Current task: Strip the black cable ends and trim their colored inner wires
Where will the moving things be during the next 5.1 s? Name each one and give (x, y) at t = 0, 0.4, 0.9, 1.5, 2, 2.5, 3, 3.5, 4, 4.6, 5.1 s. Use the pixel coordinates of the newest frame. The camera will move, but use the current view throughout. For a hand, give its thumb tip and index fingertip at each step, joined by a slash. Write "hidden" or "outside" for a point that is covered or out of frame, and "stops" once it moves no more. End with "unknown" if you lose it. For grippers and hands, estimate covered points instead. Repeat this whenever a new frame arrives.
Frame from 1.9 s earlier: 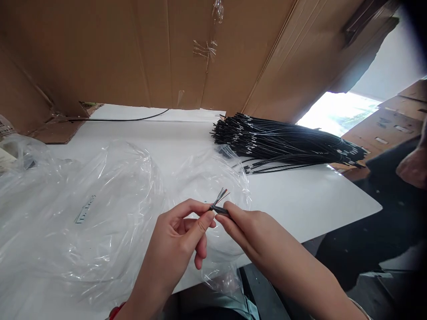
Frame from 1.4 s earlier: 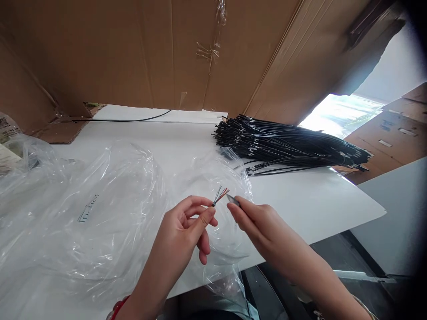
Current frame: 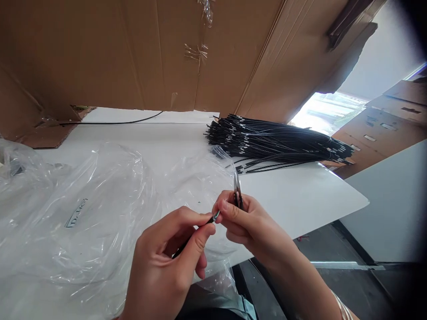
black cable with colored inner wires: (211, 220) (199, 220) (195, 211) (206, 217) (208, 219) (207, 213) stops
black thread snips: (238, 192) (257, 209) (235, 223) (227, 223) (228, 225) (223, 218) (225, 220) (230, 222) (233, 222) (232, 221) (231, 219)
left hand: (212, 224)/(217, 232) (205, 219)/(204, 229) (193, 205)/(206, 220) (208, 221)/(206, 245) (211, 222)/(222, 226) (207, 218)/(216, 231) (205, 213)/(202, 240) (205, 216)/(204, 242) (206, 216)/(202, 241) (205, 218)/(208, 238) (205, 218)/(216, 226)
right hand: (214, 199)/(219, 216) (234, 210)/(243, 223) (215, 228)/(237, 244) (215, 228)/(237, 246) (214, 228)/(242, 244) (214, 225)/(238, 237) (214, 226)/(226, 245) (220, 228)/(239, 247) (225, 230)/(247, 250) (225, 228)/(243, 247) (225, 225)/(238, 244)

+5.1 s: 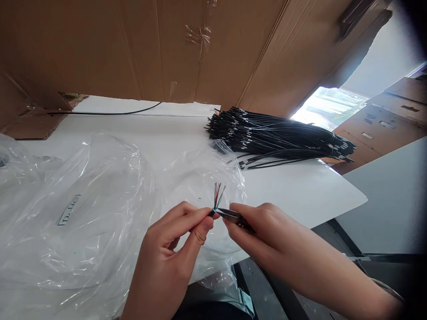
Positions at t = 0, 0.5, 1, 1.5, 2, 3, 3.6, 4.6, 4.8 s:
black cable with colored inner wires: (212, 212) (212, 211) (215, 212) (214, 213) (215, 215) (211, 205) (207, 209) (227, 297) (224, 252)
black thread snips: (236, 218) (234, 216) (229, 212) (241, 219) (236, 219) (231, 209) (256, 189) (275, 284) (255, 252)
left hand: (209, 218)/(222, 227) (212, 217)/(220, 232) (215, 214)/(217, 239) (216, 218)/(211, 249) (216, 220)/(208, 252) (215, 207)/(219, 224) (212, 212)/(216, 216) (253, 315)/(242, 300) (237, 261)/(235, 265)
right hand: (229, 225)/(243, 245) (225, 222)/(245, 239) (223, 216)/(238, 229) (231, 226)/(249, 246) (224, 222)/(244, 243) (222, 213)/(244, 229) (228, 192)/(245, 206) (249, 287)/outside (239, 255)/(261, 286)

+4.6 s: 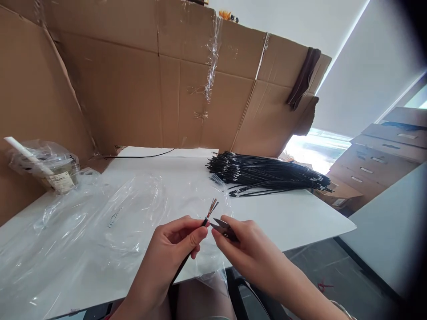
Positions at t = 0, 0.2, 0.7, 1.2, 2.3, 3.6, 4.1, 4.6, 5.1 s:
black cable with colored inner wires: (204, 224) (207, 221) (205, 214) (205, 215) (207, 215) (207, 218) (208, 218) (207, 214) (203, 211)
black thread snips: (226, 230) (223, 225) (219, 220) (217, 220) (217, 220) (217, 219) (217, 220) (227, 206) (221, 200)
left hand: (211, 226)/(210, 229) (212, 224)/(212, 227) (207, 219)/(210, 217) (204, 219)/(209, 220) (209, 217)/(210, 220) (208, 219)/(210, 222) (208, 219)/(210, 222) (208, 216)/(210, 220) (203, 210)/(206, 223)
right hand: (216, 233)/(230, 247) (216, 227)/(225, 240) (214, 222)/(224, 232) (212, 223)/(220, 234) (215, 223)/(222, 234) (214, 223)/(221, 232) (214, 223)/(217, 233) (214, 213)/(228, 217) (207, 203)/(207, 208)

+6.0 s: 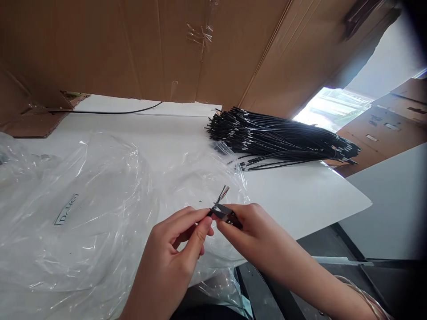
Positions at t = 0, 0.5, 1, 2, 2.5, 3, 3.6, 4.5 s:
black cable with colored inner wires: (210, 213) (167, 234) outside outside outside outside outside outside
black thread snips: (228, 215) (192, 229) outside outside outside outside outside outside
left hand: (209, 217)/(221, 223) (163, 248)/(173, 280) unknown
right hand: (218, 221)/(229, 237) (185, 239)/(199, 260) outside outside outside unknown

